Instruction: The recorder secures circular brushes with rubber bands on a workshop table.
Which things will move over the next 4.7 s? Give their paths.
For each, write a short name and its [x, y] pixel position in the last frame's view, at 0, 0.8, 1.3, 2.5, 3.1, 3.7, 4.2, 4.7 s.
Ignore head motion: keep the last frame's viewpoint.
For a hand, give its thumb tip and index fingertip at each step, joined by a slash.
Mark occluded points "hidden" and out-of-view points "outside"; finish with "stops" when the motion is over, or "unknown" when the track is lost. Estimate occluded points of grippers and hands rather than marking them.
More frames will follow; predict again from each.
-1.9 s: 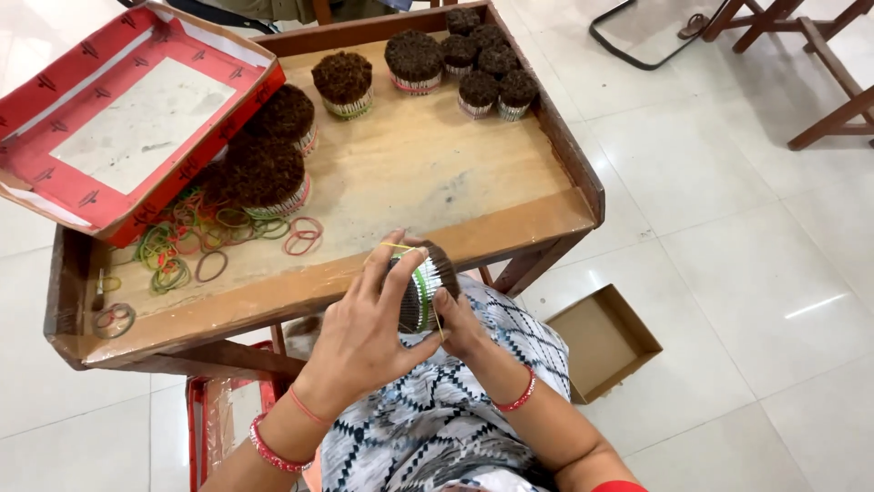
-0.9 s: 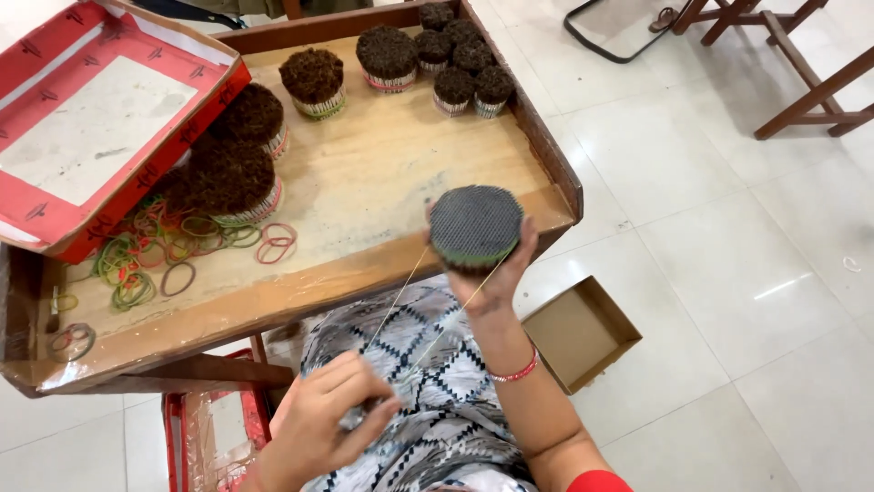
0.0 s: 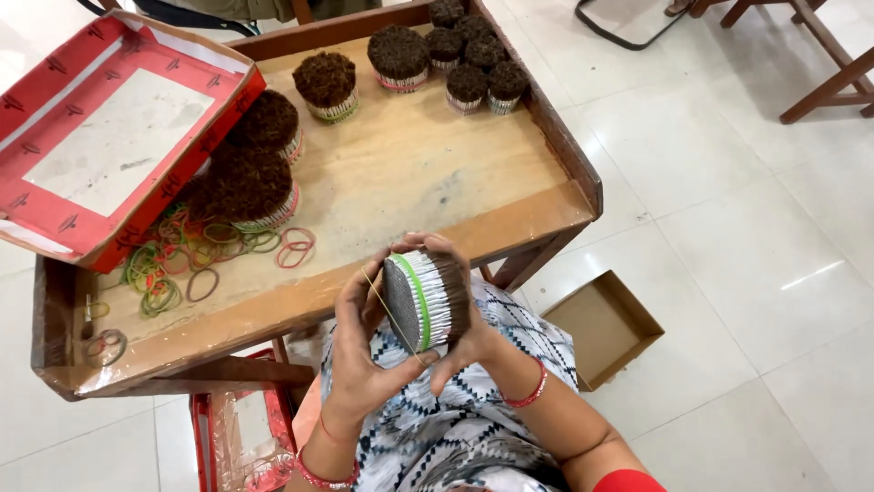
large round bristle bundle with green band: [425, 298] [421, 321] [423, 186] [376, 305] [434, 298] [441, 281] [447, 292] [457, 271]
yellow rubber band: [389, 313] [393, 282] hidden hidden hidden hidden hidden hidden
yellow rubber band: hidden hidden hidden [309, 276] [355, 300] [399, 303] [469, 337] [462, 320]
left hand: [432, 351]/[370, 260] [365, 297]/[387, 274] [391, 327]/[387, 328] [294, 272]/[289, 254] [323, 306]/[336, 306] [434, 354]/[382, 273] [466, 342]/[409, 256] [465, 352]/[454, 326]
right hand: [437, 390]/[434, 242] [421, 379]/[408, 283] [423, 223]/[403, 152] [414, 285]/[332, 274] [475, 256]/[392, 266] [474, 280]/[441, 244] [490, 273]/[441, 260] [514, 260]/[452, 243]

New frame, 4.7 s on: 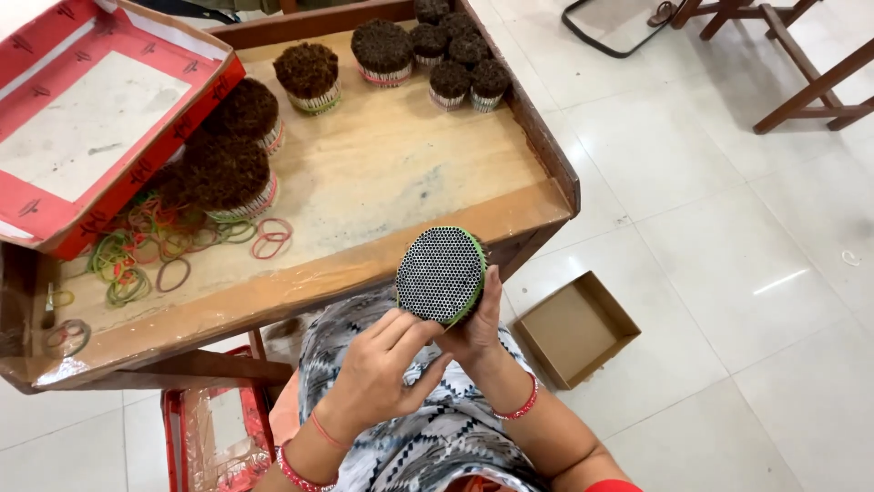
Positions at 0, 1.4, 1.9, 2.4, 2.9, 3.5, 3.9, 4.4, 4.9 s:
large round bristle bundle with green band: [441, 275] [422, 295] [410, 321] [422, 314] [420, 185] [423, 161] [417, 180] [368, 305] [403, 319]
yellow rubber band: [444, 324] [381, 314] [378, 315] [409, 312] hidden hidden hidden hidden hidden
yellow rubber band: hidden hidden hidden hidden hidden hidden hidden [300, 284] [334, 303]
left hand: [446, 356]/[436, 330] [431, 362]/[352, 260] [412, 363]/[370, 269] [352, 288]/[379, 270] [377, 321]/[378, 323] [353, 330]/[350, 325] [195, 248]/[183, 239] [283, 282]/[278, 266] [304, 313]/[308, 288]
right hand: [498, 265]/[437, 246] [446, 345]/[447, 234] [406, 388]/[402, 286] [425, 380]/[407, 269] [415, 242]/[391, 165] [412, 196]/[407, 137] [399, 205]/[401, 145] [406, 281]/[326, 268] [444, 274]/[358, 286]

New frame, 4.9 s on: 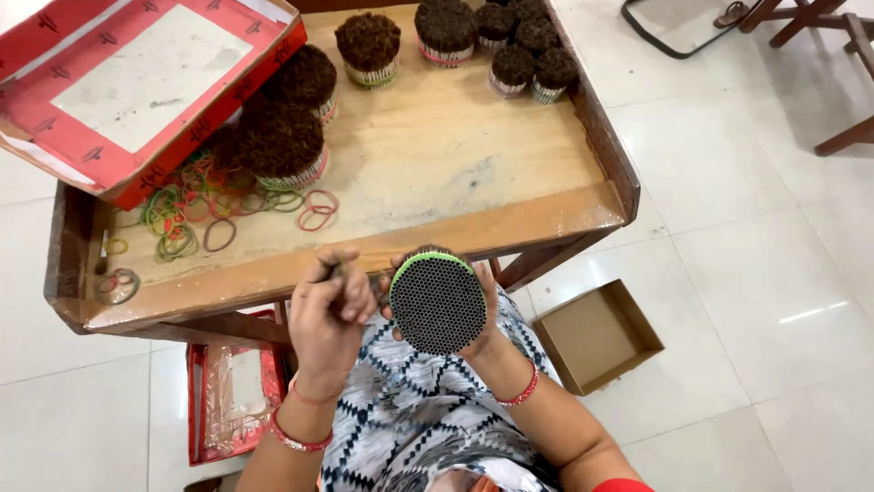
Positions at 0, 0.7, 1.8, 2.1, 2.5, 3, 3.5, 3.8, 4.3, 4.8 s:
large round bristle bundle with green band: [438, 301] [455, 282] [515, 245] [475, 287] [453, 293] [434, 322] [471, 186] [449, 166] [392, 119] [366, 104]
bunch of three small bristle bundles: [534, 63] [534, 63] [534, 63] [534, 63] [534, 63] [534, 63] [534, 63] [534, 63] [534, 63] [527, 38]
yellow rubber band: [373, 277] [458, 337] [408, 304] [363, 281] [416, 298] [405, 270] hidden hidden hidden hidden
left hand: [344, 284]/[350, 260] [467, 337]/[419, 237] [279, 339]/[304, 335] [379, 290]/[340, 231] [460, 349]/[405, 250] [399, 307]/[409, 252] [368, 266]/[387, 268] [384, 287]/[389, 284] [341, 221]/[335, 208] [336, 238]/[332, 228]
right hand: [486, 261]/[397, 263] [497, 270]/[443, 242] [577, 239]/[501, 197] [541, 298]/[473, 223] [459, 397]/[471, 242] [426, 378]/[417, 302] [465, 244]/[450, 145] [444, 212]/[434, 131] [374, 161]/[395, 70] [479, 65]/[536, 11]

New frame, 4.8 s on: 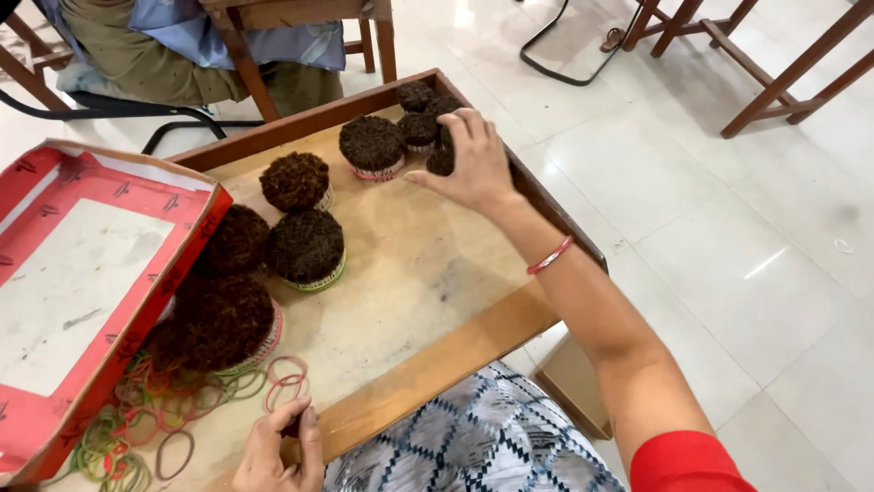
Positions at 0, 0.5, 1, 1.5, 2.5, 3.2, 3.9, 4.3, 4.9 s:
bunch of three small bristle bundles: [448, 153] [453, 164] [415, 310] [405, 338] [408, 326] [399, 323] stops
yellow rubber band: hidden hidden hidden hidden hidden hidden [162, 403] [355, 456] [394, 316]
left hand: [310, 412]/[301, 403] [307, 413]/[299, 406] [334, 393]/[322, 381] [413, 371]/[347, 322] [407, 366]/[343, 290] [164, 428]/[162, 411] [148, 425]/[118, 412] [342, 473]/[333, 446] [330, 400]/[341, 343]
right hand: [409, 180]/[448, 116] [431, 200]/[442, 135] [407, 361]/[390, 277] [443, 356]/[429, 288] [439, 364]/[416, 266] [460, 304]/[464, 256] [471, 300]/[475, 277] [378, 457]/[362, 421] [474, 357]/[449, 301]

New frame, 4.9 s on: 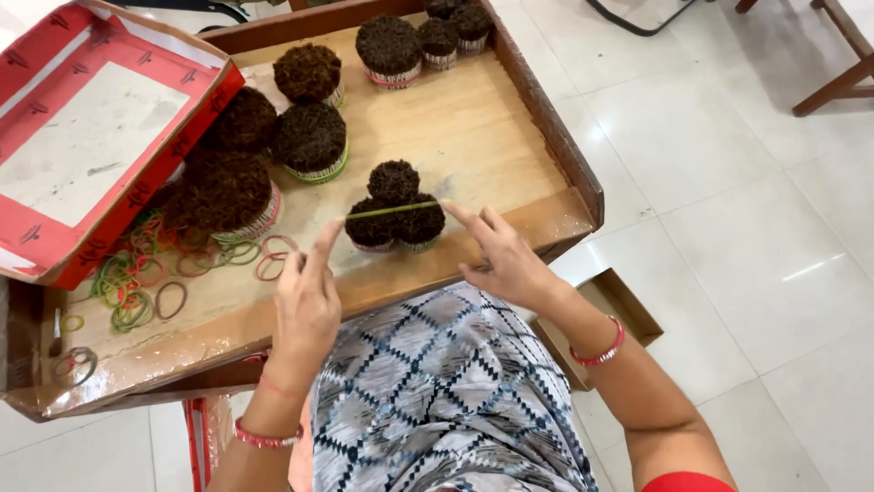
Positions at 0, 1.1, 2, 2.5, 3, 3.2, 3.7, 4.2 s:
bunch of three small bristle bundles: [395, 210] [392, 213] [387, 213] [376, 212] [377, 223] [384, 216] [377, 224] [404, 254]
yellow rubber band: [392, 209] [392, 249] [394, 247] [395, 245] [391, 260] [392, 253] hidden hidden
left hand: [323, 273]/[339, 221] [341, 217]/[346, 204] [379, 252]/[318, 172] [384, 263]/[324, 174] [372, 269]/[320, 182] [375, 257]/[326, 172] [373, 261]/[320, 177] [395, 305]/[425, 262]
right hand: [462, 264]/[446, 204] [437, 239]/[425, 187] [399, 264]/[414, 183] [422, 235]/[414, 140] [399, 281]/[418, 167] [399, 267]/[402, 153] [390, 263]/[393, 157] [426, 268]/[404, 222]

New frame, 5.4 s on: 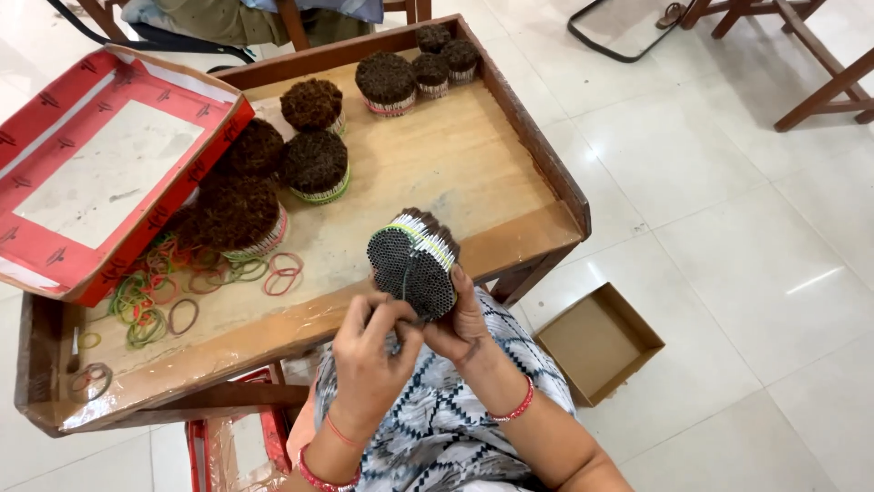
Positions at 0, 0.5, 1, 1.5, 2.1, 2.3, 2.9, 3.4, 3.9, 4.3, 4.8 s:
bunch of three small bristle bundles: [414, 262] [414, 259] [411, 261] [415, 254] [424, 243] [417, 229] [392, 240] [379, 235] [371, 235] [367, 242] [363, 242]
yellow rubber band: [427, 243] [429, 230] [428, 232] [433, 226] [439, 225] [399, 236] hidden hidden hidden hidden hidden
dark green rubber band: [407, 280] [394, 287] [385, 293] [391, 286] [343, 291] [313, 262] [313, 262] [313, 262] hidden hidden hidden
left hand: [409, 324]/[407, 311] [385, 328]/[388, 321] [379, 318]/[384, 316] [389, 300]/[381, 315] [357, 303]/[351, 280] [347, 282]/[334, 224] [399, 289]/[343, 201] [392, 286]/[340, 189] [379, 289]/[314, 197] [371, 291]/[317, 197] [364, 289]/[322, 197]
right hand: [458, 268]/[403, 252] [460, 262]/[392, 244] [458, 262]/[395, 245] [463, 259]/[396, 241] [466, 249]/[406, 225] [422, 253]/[425, 196] [414, 284]/[424, 200] [406, 278]/[386, 161] [395, 290]/[398, 178] [387, 291]/[390, 171] [379, 292]/[368, 176]

